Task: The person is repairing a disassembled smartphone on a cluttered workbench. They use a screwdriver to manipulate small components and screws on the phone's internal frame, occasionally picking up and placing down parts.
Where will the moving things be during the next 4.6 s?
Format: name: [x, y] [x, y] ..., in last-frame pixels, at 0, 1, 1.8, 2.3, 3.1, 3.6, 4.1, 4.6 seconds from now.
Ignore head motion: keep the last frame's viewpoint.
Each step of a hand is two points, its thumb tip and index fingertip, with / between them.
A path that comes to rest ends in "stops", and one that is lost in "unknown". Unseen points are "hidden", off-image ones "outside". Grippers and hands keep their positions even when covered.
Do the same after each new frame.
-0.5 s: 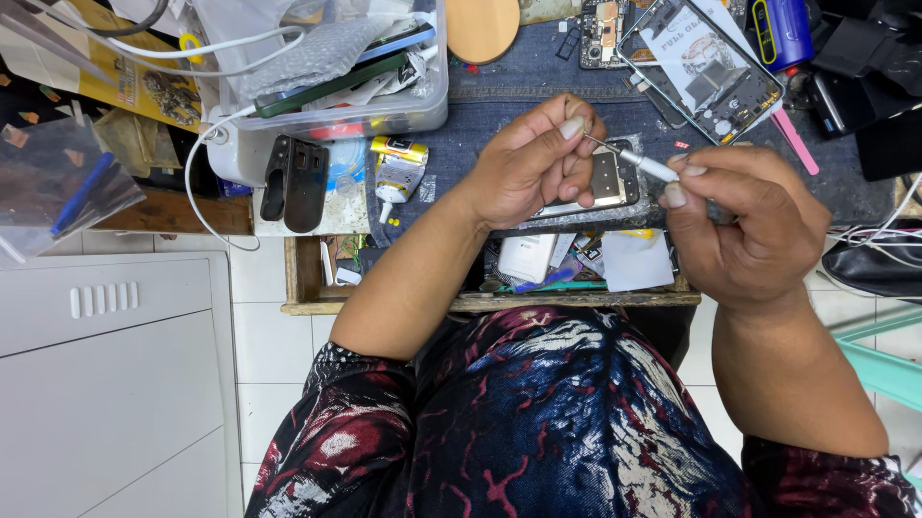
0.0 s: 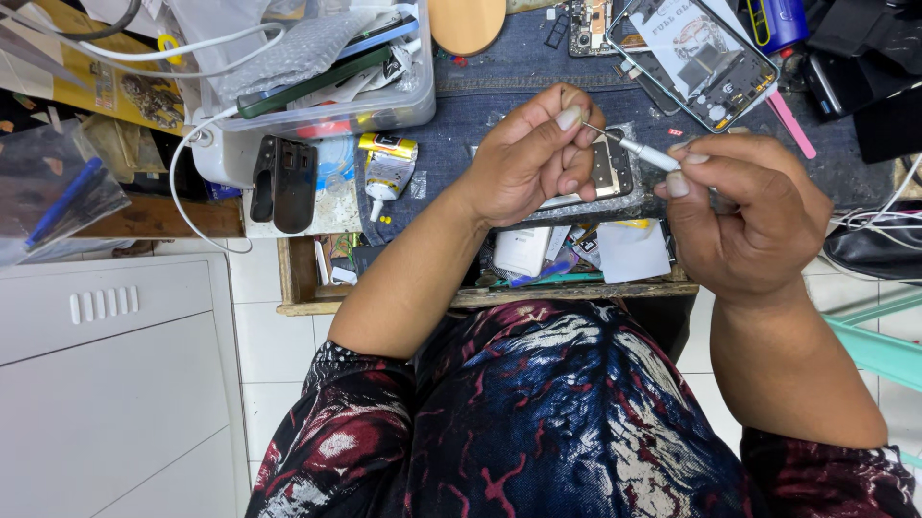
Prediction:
small silver precision screwdriver: [653, 155] [639, 128] [641, 118] [634, 114] [630, 117] [635, 108] [639, 99] [644, 89]
left hand: [570, 112]/[582, 127] [588, 144]/[613, 138] [506, 81]/[504, 69] [516, 37]/[532, 20] [534, 64]/[533, 51] [560, 102]/[553, 99] [564, 136]/[560, 142] [563, 129]/[562, 135]
right hand: [673, 164]/[697, 162] [657, 127]/[647, 112] [645, 111]/[628, 75] [635, 104]/[628, 75] [632, 105]/[626, 76] [636, 119]/[627, 88] [634, 121]/[617, 84] [645, 109]/[631, 75]

